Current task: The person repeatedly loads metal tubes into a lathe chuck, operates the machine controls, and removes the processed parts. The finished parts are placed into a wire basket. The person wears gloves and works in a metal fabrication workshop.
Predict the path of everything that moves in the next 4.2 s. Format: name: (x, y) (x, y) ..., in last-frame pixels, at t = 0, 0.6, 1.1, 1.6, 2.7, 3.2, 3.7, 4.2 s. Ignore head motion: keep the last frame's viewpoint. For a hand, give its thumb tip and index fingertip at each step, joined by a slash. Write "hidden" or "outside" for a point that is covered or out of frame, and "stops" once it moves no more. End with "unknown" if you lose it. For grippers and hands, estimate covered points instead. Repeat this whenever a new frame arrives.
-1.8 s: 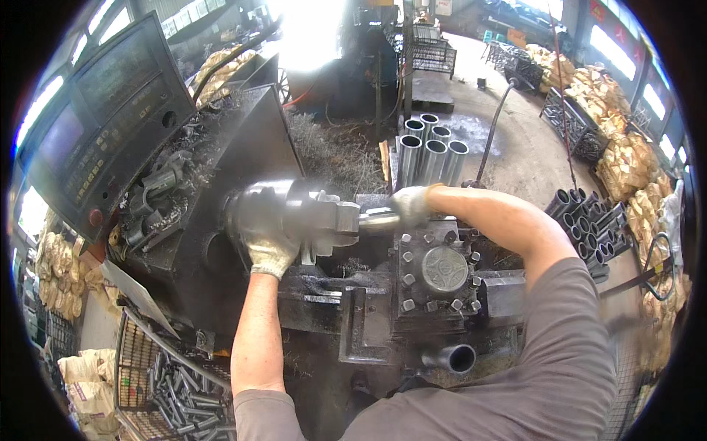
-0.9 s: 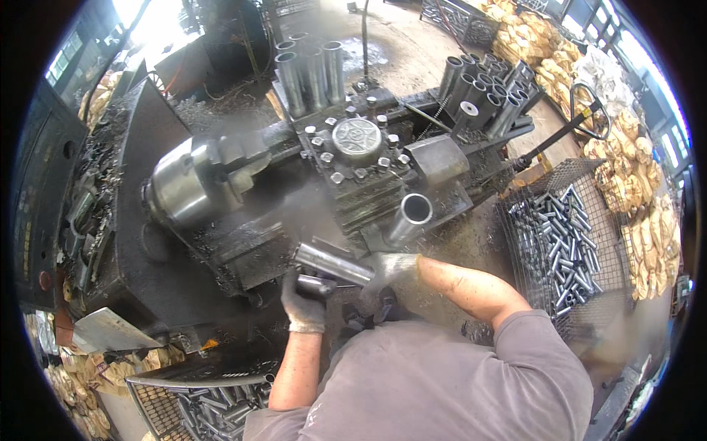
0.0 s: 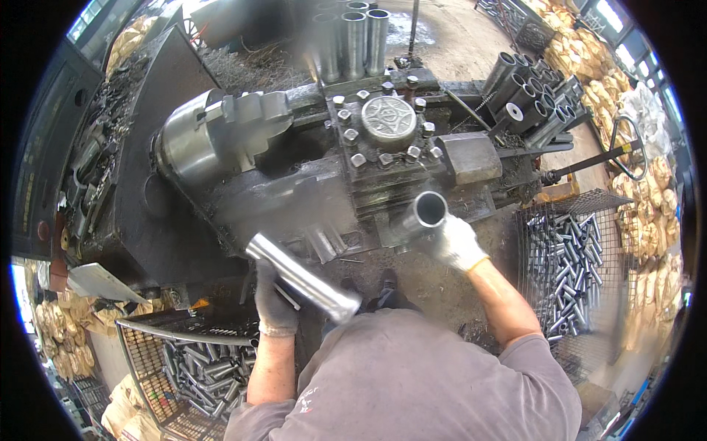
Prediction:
machined steel tube: (418, 218) (418, 216) (418, 216) (418, 216) (418, 216) (418, 216) (418, 216) (339, 348)
flared steel tube: (304, 278) (274, 262) (260, 173) (302, 107) (300, 101) stops
steel half sleeve: (286, 295) (269, 268) (251, 219) hidden hidden hidden hidden hidden
steel half sleeve: (325, 243) (314, 231) (245, 182) hidden hidden hidden hidden hidden
left hand: (261, 261)/(287, 245) (231, 250)/(262, 223) (271, 232)/(263, 215) (227, 313)/(229, 310) (155, 318)/(143, 315) (72, 188)/(48, 177) (262, 309)/(260, 301) (372, 406)/(374, 404)
right hand: (416, 248)/(425, 227) (315, 247)/(322, 228) (320, 186)/(275, 122) (330, 121)/(329, 110) (517, 121)/(518, 108) (492, 203)/(489, 185) (447, 232)/(446, 187) (351, 331)/(338, 320)

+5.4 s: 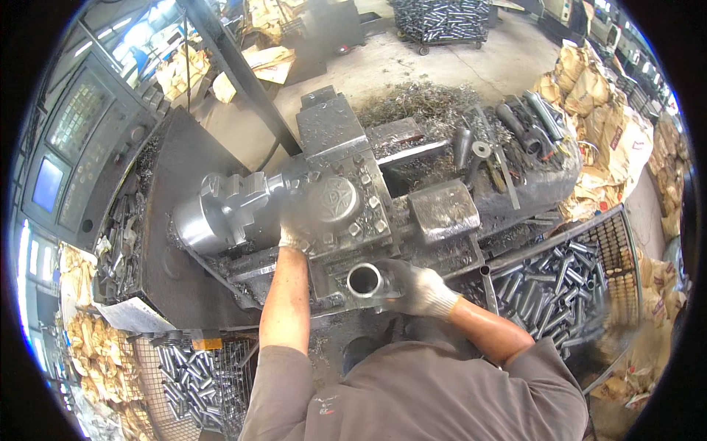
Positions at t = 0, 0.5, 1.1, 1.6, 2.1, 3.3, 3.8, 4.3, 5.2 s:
long steel plug gauge rod: (497, 158) (497, 158) (390, 153) (356, 169) (352, 171) (356, 164) (357, 163) (394, 146) (365, 157)
left hand: (275, 199)/(299, 194) (247, 118)/(232, 116) (284, 197)/(278, 183) (286, 197)/(279, 180) (282, 195)/(278, 180) (281, 190)/(278, 180) (286, 191)/(280, 180) (289, 191)/(281, 180) (231, 171)/(229, 175)
right hand: (386, 300)/(385, 261) (459, 183)/(456, 163) (385, 163)/(394, 157) (345, 181)/(349, 175) (345, 180)/(347, 176) (344, 179)/(347, 169) (343, 179)/(345, 169) (380, 156)/(382, 150) (353, 170)/(357, 164)

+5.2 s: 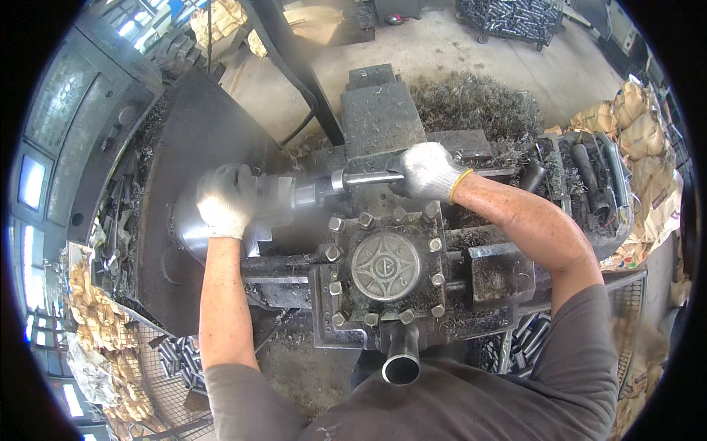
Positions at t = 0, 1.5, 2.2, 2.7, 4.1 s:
long steel plug gauge rod: (420, 175) (402, 183) (406, 184) (410, 187) (534, 197)
left hand: (244, 169)/(242, 171) (254, 149)/(249, 151) (257, 143)/(249, 155) (261, 146)/(252, 155) (238, 342)/(238, 337)
right hand: (402, 189)/(407, 179) (382, 195)/(383, 173) (394, 190)/(396, 184) (402, 199)/(396, 183) (525, 199)/(525, 190)

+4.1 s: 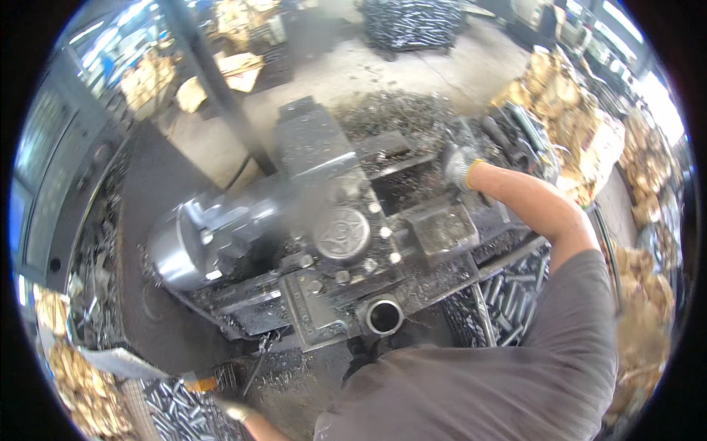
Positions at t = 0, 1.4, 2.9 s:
machined steel tube: (381, 315) (381, 315) (273, 342)
long steel plug gauge rod: (470, 171) (382, 301) (382, 301)
shiny steel tube: (265, 212) (285, 253) hidden
curved steel clamp shell: hidden (253, 243) (316, 304)
left hand: (229, 372)/(228, 369) (264, 299)/(234, 258) (236, 314)/(264, 311)
right hand: (463, 177)/(462, 170) (297, 312)/(309, 259) (314, 318)/(323, 298)

